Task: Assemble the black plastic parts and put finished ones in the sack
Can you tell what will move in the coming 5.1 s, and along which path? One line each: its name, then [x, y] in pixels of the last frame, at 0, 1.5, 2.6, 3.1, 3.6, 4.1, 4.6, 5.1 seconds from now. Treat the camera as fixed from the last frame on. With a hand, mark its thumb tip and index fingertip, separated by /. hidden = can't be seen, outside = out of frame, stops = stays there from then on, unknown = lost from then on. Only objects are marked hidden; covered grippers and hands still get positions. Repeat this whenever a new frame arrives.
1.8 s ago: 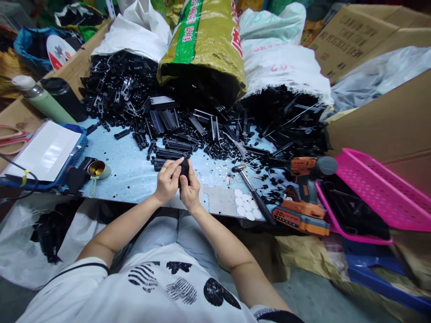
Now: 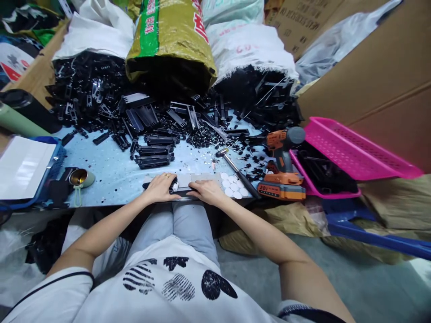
black plastic folding stand: [167, 188] [168, 181] [186, 184] [184, 184] [171, 177] [157, 171] [155, 176] [155, 176]
black plastic folding stand: hidden hidden hidden hidden hidden [190, 114] [190, 148] [172, 181]
flat black plastic strip: [189, 190] [204, 187] [196, 187] [195, 187] hidden hidden hidden hidden
left hand: [180, 194]/[177, 178] [155, 172]/[158, 171] [184, 192]/[183, 175] [183, 184]/[175, 182] unknown
right hand: [188, 193]/[192, 188] [206, 141]/[207, 138] [195, 192]/[194, 178] [196, 190]/[204, 183] unknown

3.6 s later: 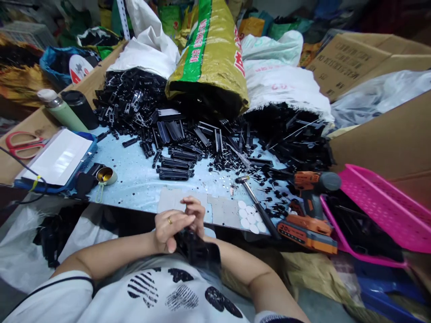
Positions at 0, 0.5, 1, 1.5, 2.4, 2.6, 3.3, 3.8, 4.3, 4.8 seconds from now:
black plastic folding stand: [189, 193] [177, 184] [174, 188] stops
black plastic folding stand: hidden [218, 135] [214, 169] [192, 199] [189, 200] [194, 201] [186, 201] stops
flat black plastic strip: hidden hidden hidden hidden hidden [257, 132] [250, 150] [222, 222] [231, 229] [227, 222]

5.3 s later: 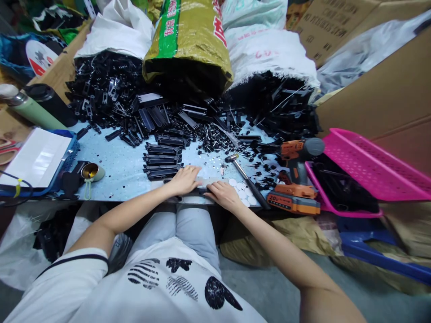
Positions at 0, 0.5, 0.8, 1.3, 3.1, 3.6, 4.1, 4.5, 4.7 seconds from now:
orange cordless drill: [298, 172] [298, 172] [298, 172] [298, 172] [293, 174] [277, 184] [182, 118] [169, 114] [171, 118]
black plastic folding stand: [185, 187] [183, 185] [178, 185] [180, 186] [162, 189] stops
left hand: [199, 178]/[200, 167] [187, 161]/[188, 160] [165, 178]/[166, 179] [169, 185]/[174, 178] [179, 155]/[170, 145] [177, 153]/[167, 144] [185, 159]/[176, 146] stops
right hand: [204, 194]/[207, 189] [218, 149]/[217, 146] [218, 152]/[217, 150] [200, 180]/[200, 183] [284, 165]/[298, 166] [233, 167]/[246, 167] [170, 129]/[173, 126] [156, 126]/[160, 125] [157, 133]/[162, 132]

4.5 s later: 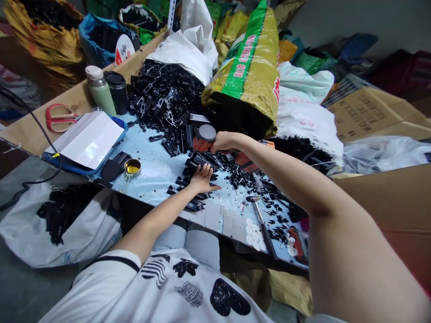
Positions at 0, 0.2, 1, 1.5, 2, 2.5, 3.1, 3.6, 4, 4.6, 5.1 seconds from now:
orange cordless drill: [228, 146] [229, 151] [225, 176] [216, 189] [238, 184] [256, 164] [256, 177] [257, 193] [253, 205] [274, 238] [318, 239]
left hand: [220, 188]/[212, 170] [221, 187]/[213, 169] [215, 207]/[207, 186] [215, 208]/[207, 187] [211, 199]/[201, 179] [207, 174]/[207, 164] [211, 187]/[207, 175] [204, 213]/[203, 190] [196, 212]/[199, 193] [198, 211]/[200, 194] [196, 208]/[194, 200]
right hand: [215, 154]/[218, 154] [216, 161]/[219, 161] [210, 183]/[213, 180] [202, 198]/[204, 192] [221, 191]/[220, 186] [241, 167]/[244, 167] [241, 183]/[241, 180] [240, 198]/[239, 193] [237, 209]/[235, 204] [263, 235]/[259, 224] [308, 223]/[312, 228]

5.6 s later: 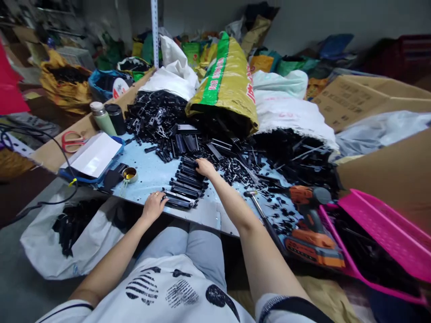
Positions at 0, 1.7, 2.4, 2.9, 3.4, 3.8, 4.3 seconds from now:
bunch of assembled black plastic stands: [187, 184] [190, 180] [91, 242] [64, 219] [71, 225] stops
open white sack: [71, 235] [71, 235] [71, 235] [71, 235] [75, 235] [77, 235] [82, 235]
left hand: [167, 197]/[166, 195] [188, 187]/[188, 192] [88, 228]/[95, 230] [88, 218]/[77, 209] unknown
right hand: [197, 167]/[196, 162] [194, 175]/[190, 163] [98, 227]/[111, 213] [103, 238]/[107, 226] [117, 242]/[118, 237] [122, 239]/[122, 235] [153, 217]/[150, 217]

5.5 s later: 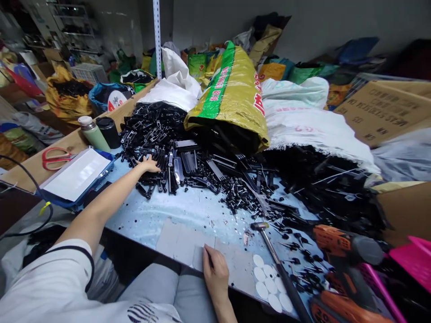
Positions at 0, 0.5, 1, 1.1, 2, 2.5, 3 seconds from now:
slotted black plastic part: hidden hidden [167, 122] [181, 127] hidden hidden hidden
pink perforated plastic basket: [412, 253] [412, 253] [412, 253] [412, 253] outside outside outside
left hand: [162, 167]/[159, 161] [181, 122]/[170, 118] [168, 127]/[165, 120] [178, 134]/[175, 126] [201, 260]/[207, 242] [190, 255]/[196, 245] [193, 259]/[197, 251]

